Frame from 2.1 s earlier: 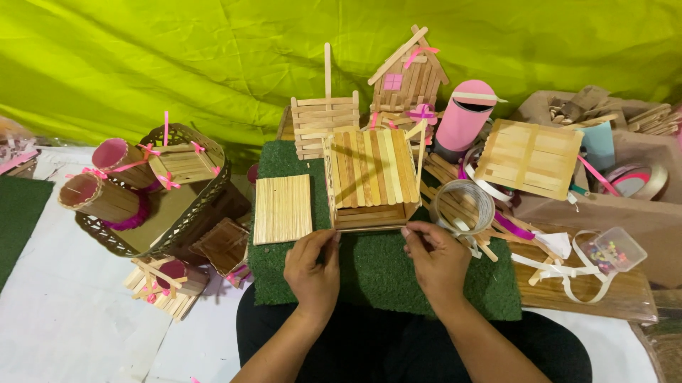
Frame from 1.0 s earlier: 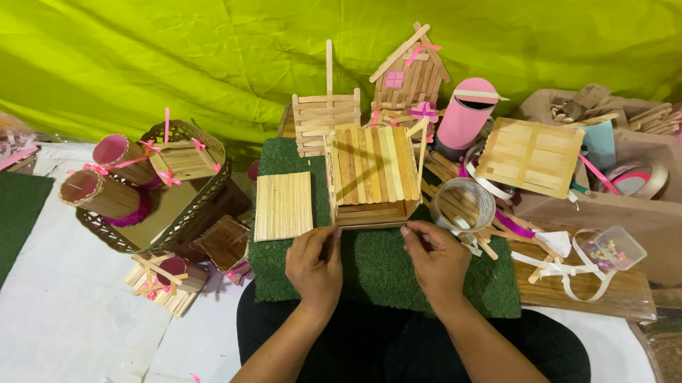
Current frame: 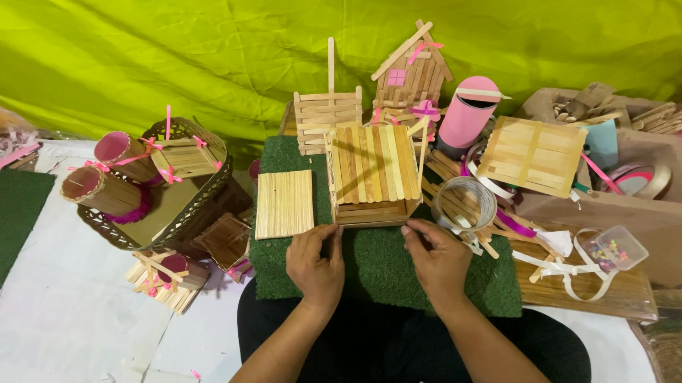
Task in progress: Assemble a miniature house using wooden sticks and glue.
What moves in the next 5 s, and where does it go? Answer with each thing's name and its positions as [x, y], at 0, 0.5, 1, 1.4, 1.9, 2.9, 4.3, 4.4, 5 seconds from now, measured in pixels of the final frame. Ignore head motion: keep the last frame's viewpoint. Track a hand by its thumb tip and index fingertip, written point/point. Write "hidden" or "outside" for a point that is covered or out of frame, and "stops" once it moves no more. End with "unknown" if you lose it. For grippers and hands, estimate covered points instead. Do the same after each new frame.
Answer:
right hand: [405, 229]/[408, 221] [405, 229]/[407, 221] [405, 229]/[407, 223] [405, 229]/[406, 222] [409, 232]/[408, 223] [405, 225]/[408, 220] [450, 242]/[453, 237] [489, 232]/[484, 229] [514, 231]/[499, 223]

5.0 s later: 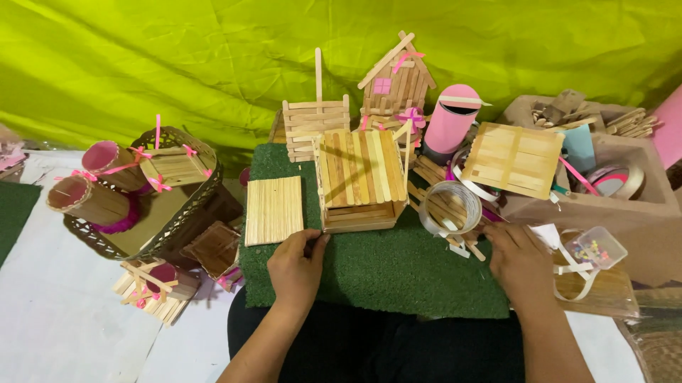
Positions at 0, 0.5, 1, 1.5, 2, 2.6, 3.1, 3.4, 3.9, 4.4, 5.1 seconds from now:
wooden popsicle stick: hidden [514, 253] [367, 254] [366, 240] [369, 231] [363, 227] stops
left hand: [324, 236]/[317, 237] [324, 246]/[321, 241] [333, 259]/[344, 252] [334, 246]/[327, 243] [342, 248]/[334, 234] [338, 248]/[327, 230] [337, 246]/[326, 229] [338, 245]/[327, 227] [339, 246]/[328, 227] [339, 245]/[327, 226] [335, 239]/[327, 227]
right hand: [501, 236]/[487, 229] [530, 252]/[540, 245] [406, 253]/[396, 246] [401, 243]/[404, 236] [400, 248]/[411, 223] [391, 250]/[401, 221] stops

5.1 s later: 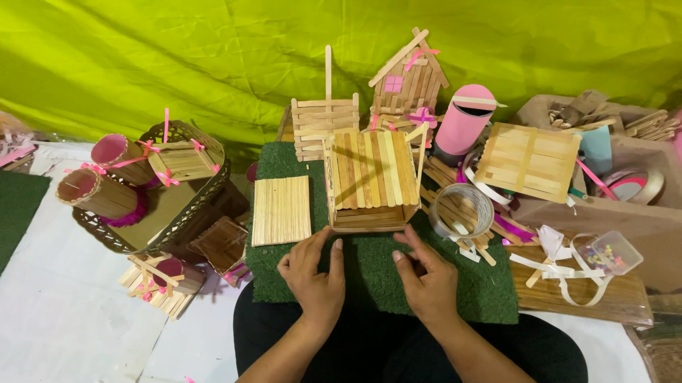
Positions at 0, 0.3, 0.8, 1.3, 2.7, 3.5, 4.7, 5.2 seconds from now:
left hand: [339, 242]/[331, 230] [341, 241]/[332, 235] [337, 232]/[334, 232] [339, 229]/[337, 232] [334, 223]/[332, 227] stops
right hand: [397, 256]/[407, 226] [402, 250]/[405, 234] [410, 234]/[408, 228] [406, 230]/[406, 228] [406, 226]/[409, 223] stops

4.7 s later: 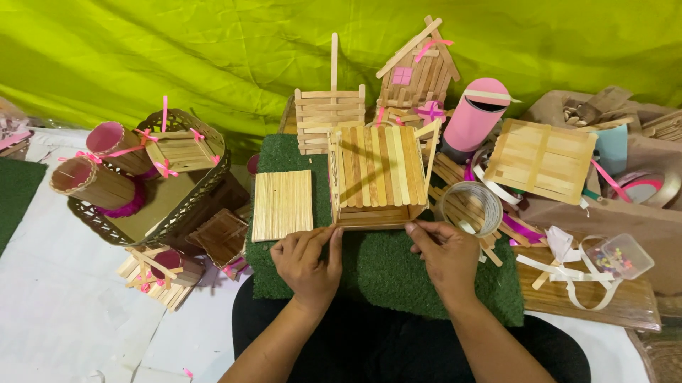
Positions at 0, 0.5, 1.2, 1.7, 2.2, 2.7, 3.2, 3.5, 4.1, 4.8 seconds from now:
miniature stick house with slatted roof: [378, 176] [378, 176] [378, 176] [378, 176] [377, 179] [376, 179] [371, 185] stops
left hand: [341, 225]/[336, 229] [339, 224]/[334, 229] [338, 225]/[334, 227] [339, 227]/[334, 226] [342, 230]/[333, 226] [342, 232]/[335, 228] [337, 243]/[331, 232] stops

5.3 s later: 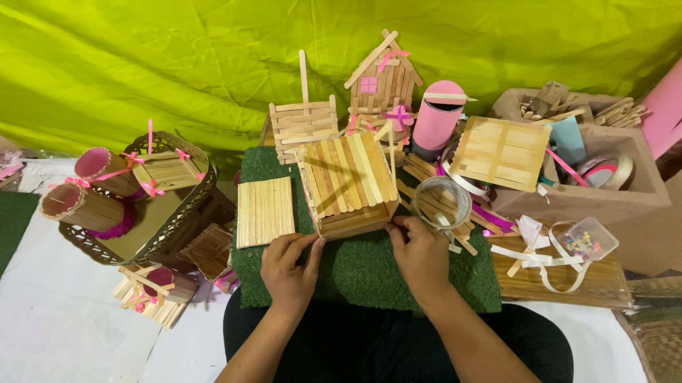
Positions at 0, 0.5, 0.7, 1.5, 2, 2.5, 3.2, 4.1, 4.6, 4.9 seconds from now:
wooden popsicle stick: hidden hidden hidden hidden hidden hidden [466, 209] [378, 274] stops
left hand: [322, 238]/[317, 238] [323, 239]/[314, 244] [326, 243]/[314, 250] [324, 241]/[313, 246] [324, 243]/[309, 252] [327, 244]/[310, 252] [324, 237]/[311, 246] [318, 240]/[310, 239] [319, 241]/[303, 223] [320, 241]/[303, 224]
right hand: [391, 226]/[397, 223] [455, 241]/[459, 234] [477, 233]/[473, 225] [474, 229]/[481, 220] [471, 227]/[475, 210] [473, 228]/[472, 217] [498, 216]/[493, 204] [403, 232]/[399, 224] [394, 227]/[389, 220] [394, 227]/[390, 220]

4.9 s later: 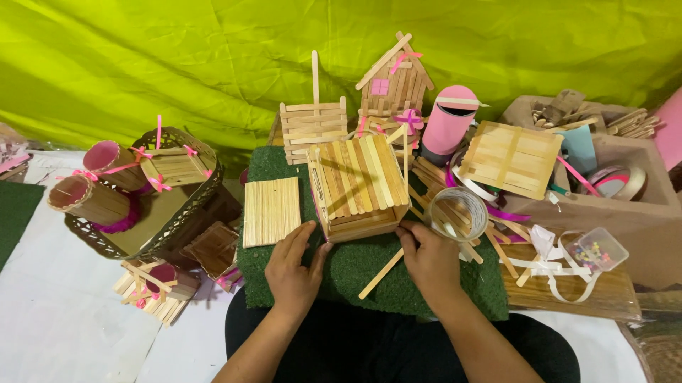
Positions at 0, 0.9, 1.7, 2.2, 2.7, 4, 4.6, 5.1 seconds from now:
wooden popsicle stick: [383, 273] [383, 260] [366, 240] [371, 241] [371, 236] stops
left hand: [329, 242]/[313, 224] [352, 278]/[352, 271] [331, 251]/[332, 246] [335, 251]/[336, 251] [337, 250]/[332, 248] [332, 245]/[330, 243] stops
right hand: [403, 230]/[400, 223] [417, 238]/[420, 230] [400, 243]/[408, 231] [406, 240]/[405, 232] [405, 239]/[407, 228] stops

